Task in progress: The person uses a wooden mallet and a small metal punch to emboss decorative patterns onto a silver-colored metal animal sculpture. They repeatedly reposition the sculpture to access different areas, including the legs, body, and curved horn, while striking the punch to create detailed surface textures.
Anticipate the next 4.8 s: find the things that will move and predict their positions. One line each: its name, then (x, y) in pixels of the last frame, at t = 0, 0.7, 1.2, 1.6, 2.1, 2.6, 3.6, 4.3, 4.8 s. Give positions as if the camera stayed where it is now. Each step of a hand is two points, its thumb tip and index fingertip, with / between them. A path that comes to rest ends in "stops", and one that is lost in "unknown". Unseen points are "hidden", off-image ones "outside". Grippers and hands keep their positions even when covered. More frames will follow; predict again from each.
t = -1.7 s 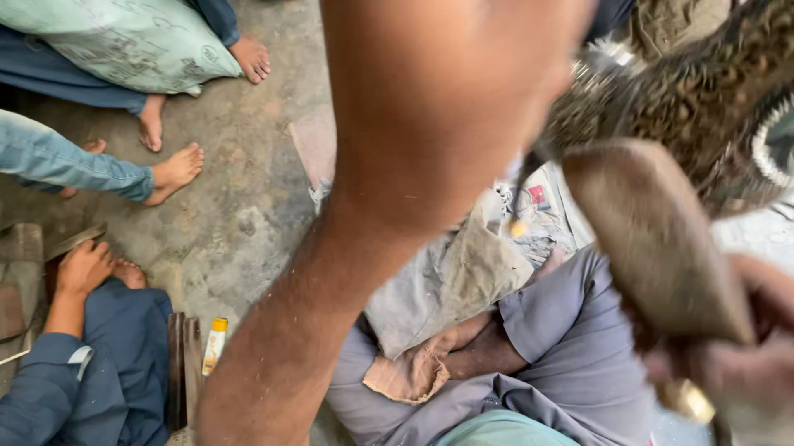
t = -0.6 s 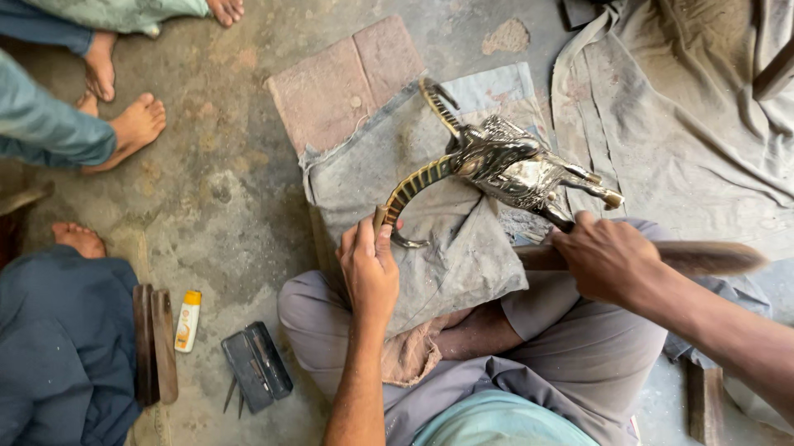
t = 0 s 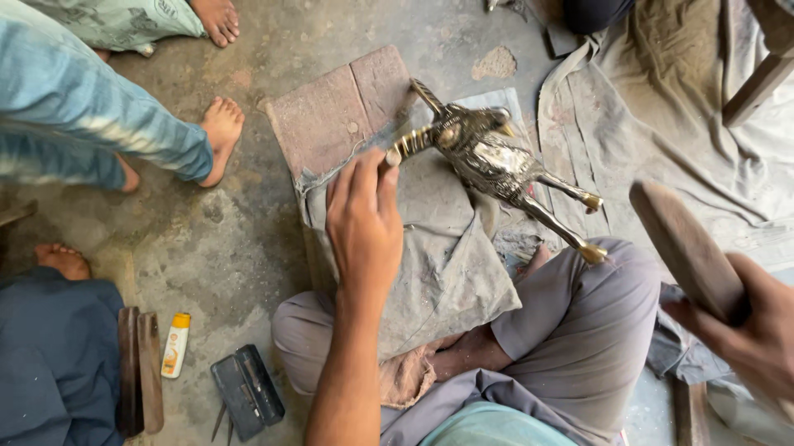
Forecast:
silver horned animal sculpture: (490, 155) (477, 92) (469, 103) (506, 172) (523, 179) (508, 162) (538, 202) (529, 245) (503, 183)
wooden mallet stick: (707, 273) (590, 63) (601, 192) (608, 308) (613, 285) (619, 269) (688, 286) (624, 213) (582, 254)
small metal punch: (391, 161) (409, 119) (418, 147) (408, 173) (416, 201) (395, 196) (425, 280) (437, 237) hidden
left hand: (389, 175)/(381, 160) (410, 133)/(396, 127) (418, 160)/(407, 150) (413, 179)/(398, 148) (434, 203)/(422, 186) (410, 201)/(396, 183) (446, 279)/(429, 261) (465, 238)/(440, 225) (461, 259)/(444, 238)
right hand: (665, 309)/(694, 285) (594, 101)/(618, 68) (565, 200)/(585, 175) (565, 307)/(592, 283) (581, 307)/(606, 268) (582, 286)/(609, 240) (647, 282)/(667, 276) (661, 249)/(669, 149) (585, 226)/(582, 196)

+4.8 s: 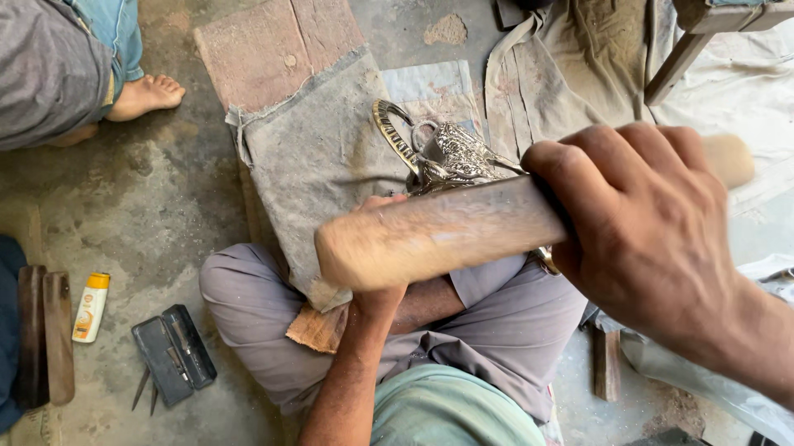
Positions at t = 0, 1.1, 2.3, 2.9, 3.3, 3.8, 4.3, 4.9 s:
silver horned animal sculpture: (457, 159) (456, 156) (452, 168) (443, 125) (447, 153) (459, 153) (452, 155) (427, 142)
wooden mallet stick: (533, 211) (515, 198) (509, 230) (486, 173) (496, 196) (487, 211) (494, 198) (519, 172)
small metal punch: hidden hidden (395, 225) hidden hidden hidden hidden (362, 210)
left hand: (414, 233)/(399, 210) (392, 222)/(383, 204) (409, 220)/(404, 206) (397, 209)/(389, 195) (392, 218)/(380, 206) (399, 217)/(388, 211) (405, 218)/(386, 207) (384, 207)/(364, 193)
right hand: (536, 186)/(536, 154) (525, 176)/(523, 150) (512, 172)/(510, 154) (533, 177)/(515, 128) (512, 168)/(506, 144) (500, 187)/(494, 165) (512, 176)/(494, 155) (557, 164)/(535, 121)

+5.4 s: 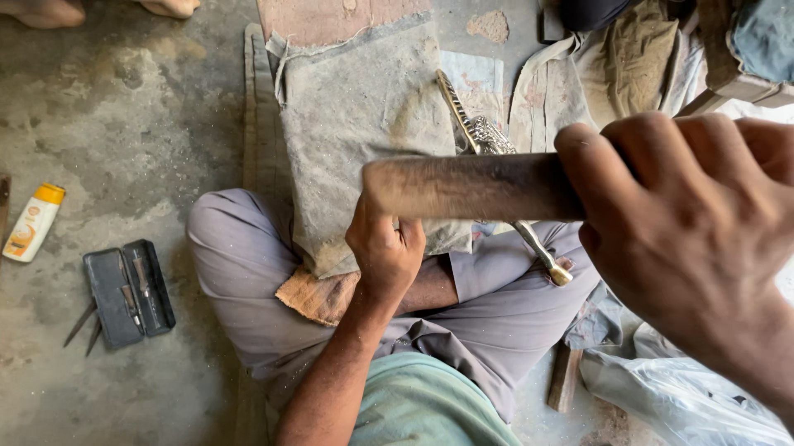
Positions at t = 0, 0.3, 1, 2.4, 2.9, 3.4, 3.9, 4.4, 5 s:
wooden mallet stick: (552, 188) (536, 218) (540, 197) (500, 187) (526, 198) (454, 197) (461, 201) (494, 198) (478, 199)
small metal punch: (396, 223) (409, 194) hidden hidden hidden hidden hidden hidden hidden
left hand: (413, 197)/(398, 175) (429, 210)/(421, 193) (413, 205)/(405, 191) (411, 193)/(403, 182) (415, 199)/(406, 190) (418, 203)/(412, 199) (423, 204)/(419, 208) (410, 205)/(392, 197) (408, 212)/(412, 212)
right hand: (575, 170)/(571, 137) (581, 196)/(583, 149) (559, 177)/(561, 148) (558, 218)/(547, 125) (535, 187)/(493, 143) (520, 177)/(480, 155) (521, 178)/(485, 154) (544, 201)/(543, 152) (482, 183)/(467, 153)

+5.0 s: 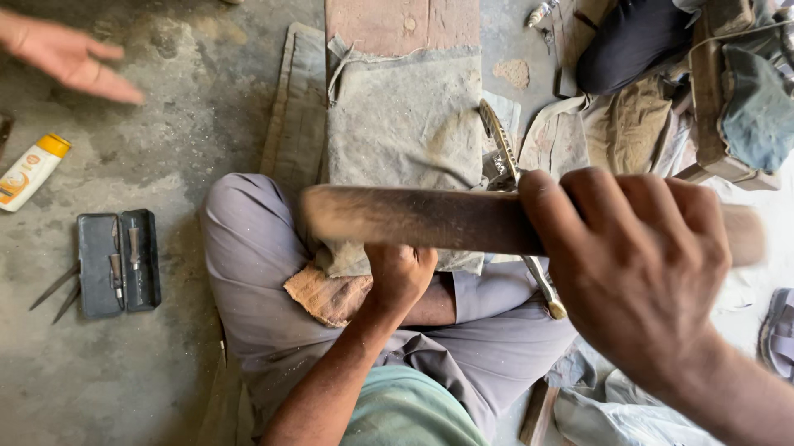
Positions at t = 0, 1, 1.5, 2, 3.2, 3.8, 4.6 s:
silver horned animal sculpture: (506, 176) (513, 186) (519, 175) (505, 159) (515, 165) (519, 177) (526, 190)
wooden mallet stick: (533, 223) (492, 237) (531, 220) (511, 220) (547, 212) (560, 216) (543, 243)
left hand: (421, 231)/(425, 231) (431, 225)/(428, 223) (415, 222)/(413, 230) (433, 234)/(428, 231) (407, 220)/(406, 210) (426, 222)/(421, 211) (426, 242)/(416, 225)
right hand: (538, 210)/(534, 180) (553, 214)/(546, 189) (561, 236)/(587, 188) (524, 197)/(519, 178) (576, 223)/(585, 175) (598, 222)/(578, 183) (576, 231)/(558, 182)

